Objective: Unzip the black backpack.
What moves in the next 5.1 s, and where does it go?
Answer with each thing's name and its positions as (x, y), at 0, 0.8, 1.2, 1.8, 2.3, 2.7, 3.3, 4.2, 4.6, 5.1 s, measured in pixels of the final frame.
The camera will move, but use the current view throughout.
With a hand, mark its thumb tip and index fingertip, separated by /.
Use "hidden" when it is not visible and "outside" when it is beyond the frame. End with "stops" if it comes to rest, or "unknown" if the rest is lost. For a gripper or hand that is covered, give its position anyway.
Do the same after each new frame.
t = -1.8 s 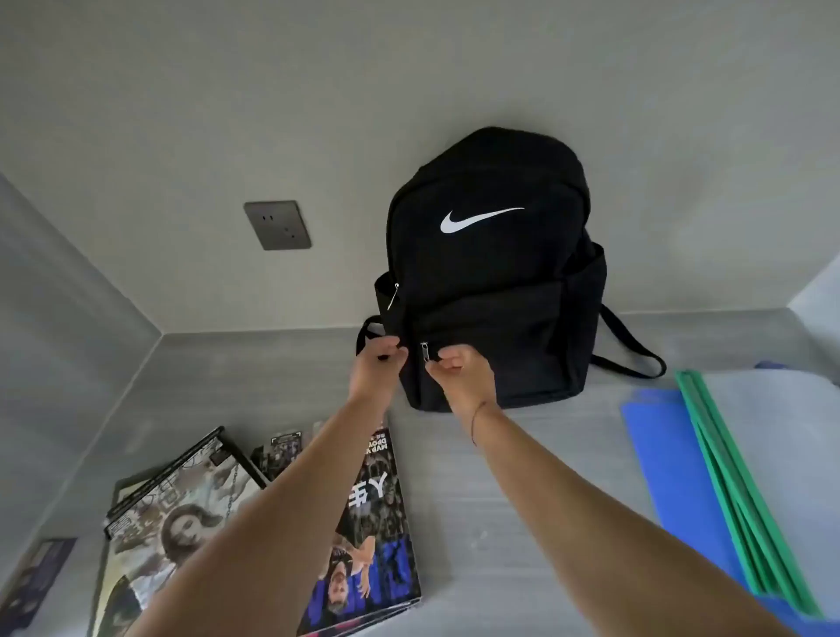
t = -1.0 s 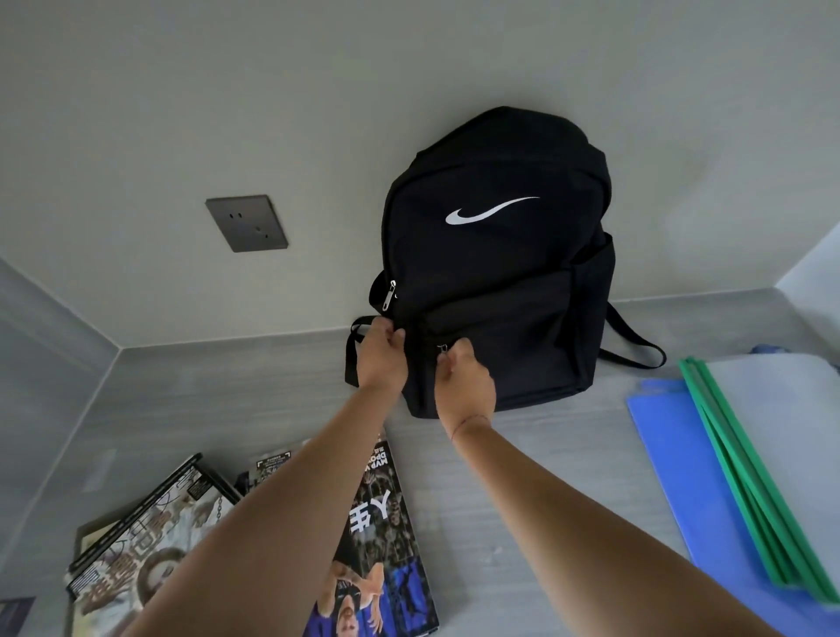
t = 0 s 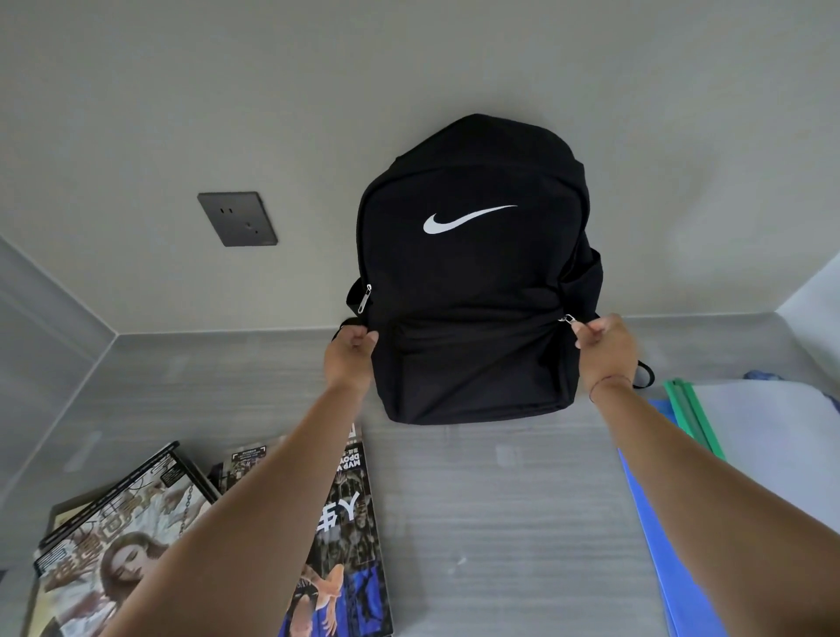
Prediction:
black backpack: (475, 271) (480, 282) (471, 294) (466, 310) (488, 316) (489, 316) (512, 318) (469, 333) (434, 324) (419, 378)
left hand: (372, 331)/(374, 334) (377, 314)/(381, 311) (366, 321)/(377, 318) (380, 306)/(379, 301) (470, 196)/(473, 180) (437, 165)/(441, 147) (571, 112)/(569, 121) (423, 65)/(421, 78) (300, 89)/(313, 100) (266, 316)/(270, 319)
right hand: (579, 322)/(584, 332) (388, 340)/(383, 302) (381, 321)/(382, 324) (435, 234)/(446, 243) (507, 187)/(514, 190) (612, 183)/(612, 194) (630, 257)/(623, 274) (533, 414)/(525, 403) (630, 213)/(629, 220) (496, 92)/(497, 82)

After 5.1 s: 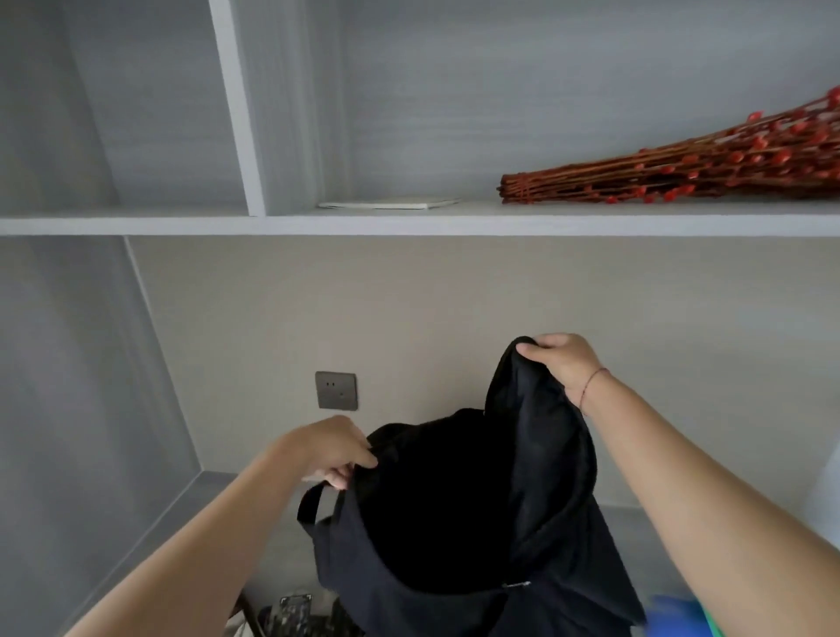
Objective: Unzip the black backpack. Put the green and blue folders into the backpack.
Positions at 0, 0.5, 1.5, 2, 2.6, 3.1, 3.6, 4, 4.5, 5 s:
black backpack: (466, 519) (478, 618) outside outside outside outside outside outside outside outside
clear folders with green spines: (715, 626) (715, 626) (715, 626) (715, 626) (715, 626) (715, 626) (715, 626) (715, 626) (715, 626) outside
left hand: (371, 463)/(370, 466) outside (401, 553)/(390, 562) (414, 525)/(407, 532) (419, 601)/(419, 617) (455, 620)/outside (440, 565)/(444, 607) (465, 587)/(428, 569) outside outside
right hand: (515, 349)/(516, 343) (443, 457)/(443, 451) (456, 554)/(448, 525) outside outside (640, 594)/(634, 627) (623, 613)/outside (622, 628)/(628, 627) outside outside

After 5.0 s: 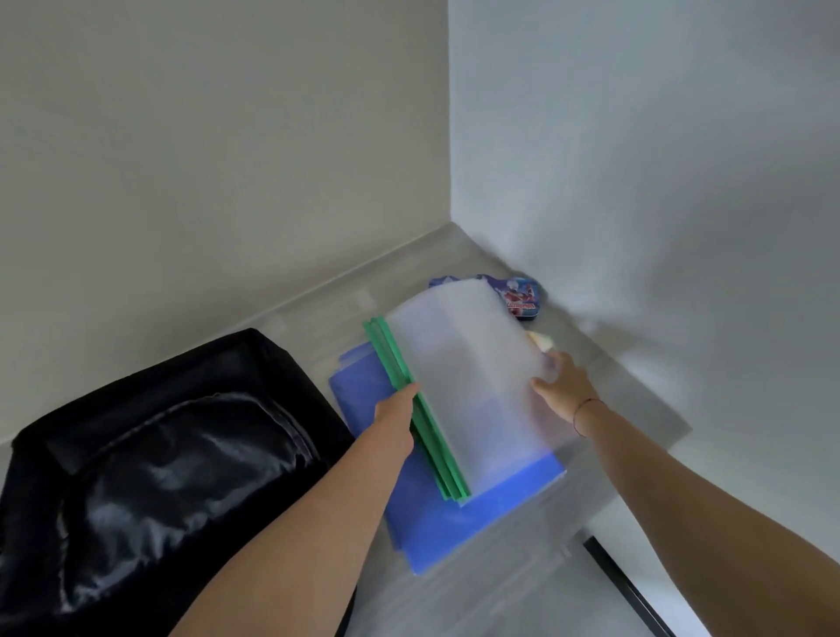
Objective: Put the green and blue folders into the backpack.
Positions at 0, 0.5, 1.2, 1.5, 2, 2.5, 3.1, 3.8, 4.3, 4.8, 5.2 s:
black backpack: (171, 493) (171, 493) (171, 493) (171, 493) (171, 493) (171, 493) (171, 493) (183, 533) (182, 541) (165, 543) (165, 542)
clear folders with green spines: (469, 385) (465, 393) (432, 396) (445, 409) (435, 406) (281, 522) outside outside outside outside outside
left hand: (426, 381)/(411, 398) (416, 404)/(403, 394) (381, 414)/(361, 386) (389, 423)/(370, 390) (379, 411)/(365, 399) (86, 452)/(164, 473) (171, 573)/(145, 501) (125, 544)/(135, 491) (149, 538)/(151, 531) (103, 514)/(111, 510) (116, 521)/(123, 520)
right hand: (530, 378)/(546, 353) (517, 404)/(506, 382) (509, 400)/(488, 360) (500, 439)/(489, 388) (497, 417)/(498, 411) (356, 488)/(354, 488) outside outside outside (317, 600)/(328, 635) (295, 575)/(303, 623)

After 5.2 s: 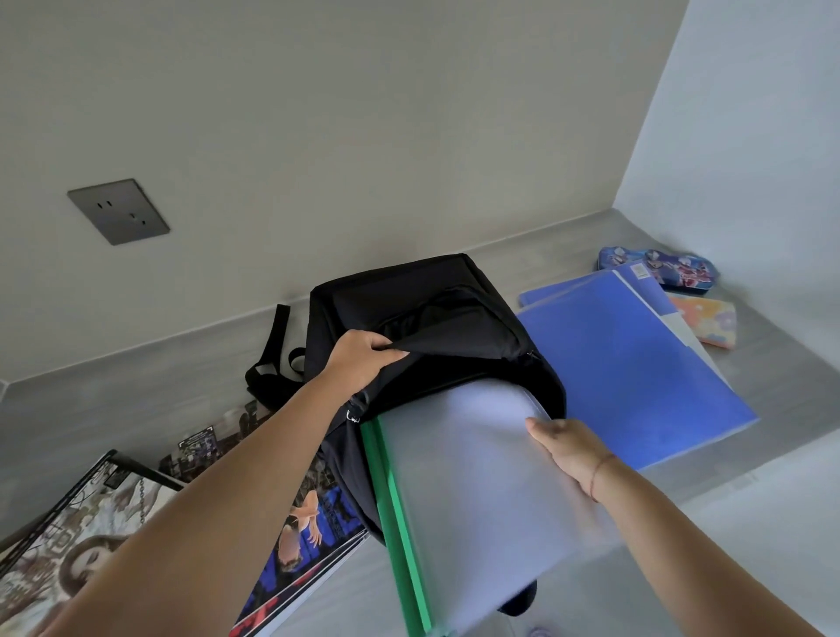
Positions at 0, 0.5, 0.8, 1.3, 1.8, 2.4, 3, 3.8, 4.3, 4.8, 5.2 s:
black backpack: (427, 378) (426, 382) (426, 381) (438, 399) (406, 371) stops
clear folders with green spines: (479, 499) (476, 498) (469, 486) (451, 425) (441, 419) stops
blue folders: (633, 365) (633, 365) (633, 365) (633, 365) (633, 365) (634, 365) (651, 348) (703, 281) (598, 338) (512, 467) (524, 522)
left hand: (407, 348)/(403, 352) (408, 353)/(407, 358) (408, 351)/(407, 358) (408, 353)/(403, 360) (440, 386)/(421, 337) (609, 382)/(568, 363) (597, 351)/(569, 350) (630, 313)/(623, 299) (501, 312)/(507, 334) (381, 404)/(387, 352) (368, 377)/(375, 369)
right hand: (529, 424)/(550, 450) (560, 511)/(546, 498) (489, 550)/(478, 534) (446, 455)/(442, 447) (467, 432)/(467, 442) (667, 349)/(694, 335) (682, 336)/(682, 325) (724, 331)/(722, 307) (642, 330)/(620, 331) (557, 445)/(548, 442) (583, 491)/(571, 499)

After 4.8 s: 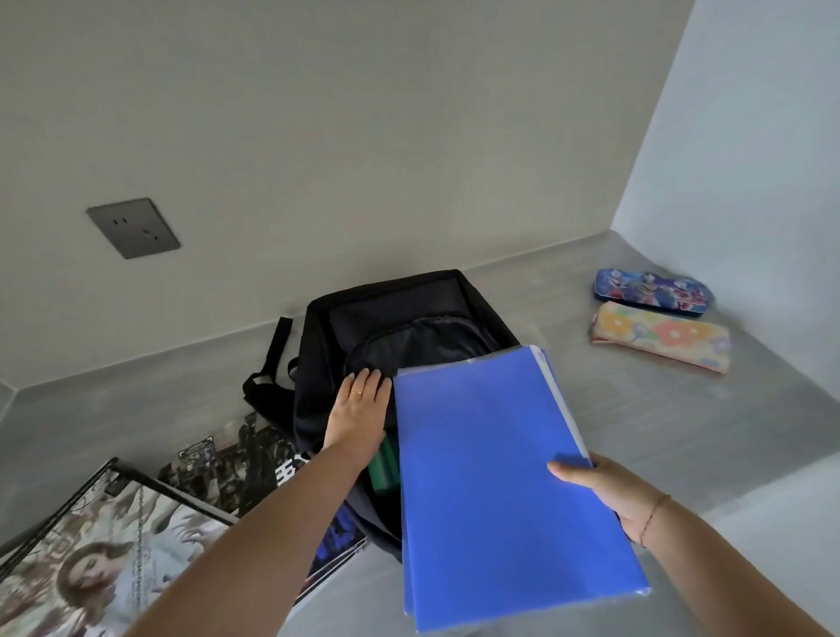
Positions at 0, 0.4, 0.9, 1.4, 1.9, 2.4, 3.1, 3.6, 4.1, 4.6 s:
black backpack: (387, 381) (400, 382) (415, 380) (415, 374) (423, 377) (424, 379) (449, 403) (446, 407) (441, 411) (443, 399)
blue folders: (501, 486) (510, 542) (483, 532) (480, 514) (495, 507) (471, 481) (472, 445) (460, 443) (467, 448) (467, 448)
left hand: (377, 419)/(384, 368) (365, 392)/(372, 385) (367, 387)/(379, 370) (363, 377)/(374, 370) (377, 386)/(380, 379) (393, 405)/(397, 385) (431, 383)/(450, 370) (425, 386)/(442, 374) (413, 425)/(406, 385) (536, 364)/(512, 329)
right hand: (546, 465)/(538, 462) (569, 512)/(559, 519) (534, 489)/(543, 503) (518, 464)/(530, 490) (535, 458)/(555, 476) (524, 464)/(512, 435) (496, 407)/(524, 414) (503, 436)/(516, 407) (518, 400)/(533, 346) (585, 345)/(594, 322)

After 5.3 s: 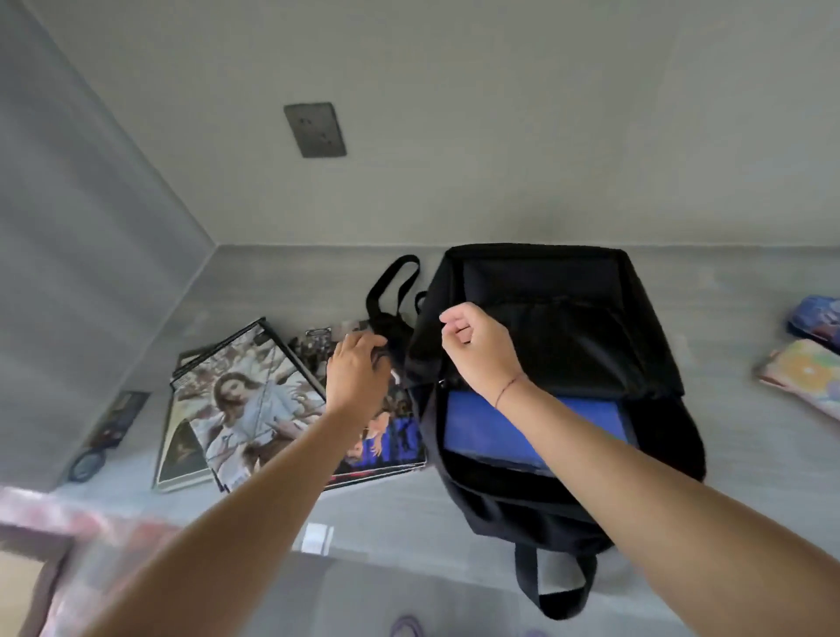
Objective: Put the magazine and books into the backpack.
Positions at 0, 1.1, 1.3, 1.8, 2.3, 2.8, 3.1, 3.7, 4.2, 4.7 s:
magazine stack with basketball cover: (367, 407) (327, 408) (320, 409) (311, 407) (307, 406) (314, 395) (322, 364) (275, 329) (271, 332) (268, 329)
magazine with woman on cover: (249, 405) (223, 401) (219, 401) (201, 410) (176, 426) (182, 421) stops
left hand: (379, 360)/(381, 342) (321, 381)/(321, 366) (315, 386)/(316, 374) (298, 399)/(305, 387) (286, 403)/(288, 378) (304, 386)/(265, 376) (316, 365)/(320, 370) (272, 374)/(280, 351) (280, 368)/(282, 348) (277, 352)/(275, 333)
right hand: (450, 332)/(440, 322) (377, 374)/(412, 364) (371, 377)/(382, 387) (355, 383)/(374, 386) (346, 386)/(380, 384) (379, 383)/(379, 370) (398, 368)/(394, 357) (371, 339)/(358, 305) (353, 338)/(356, 313) (349, 330)/(354, 307)

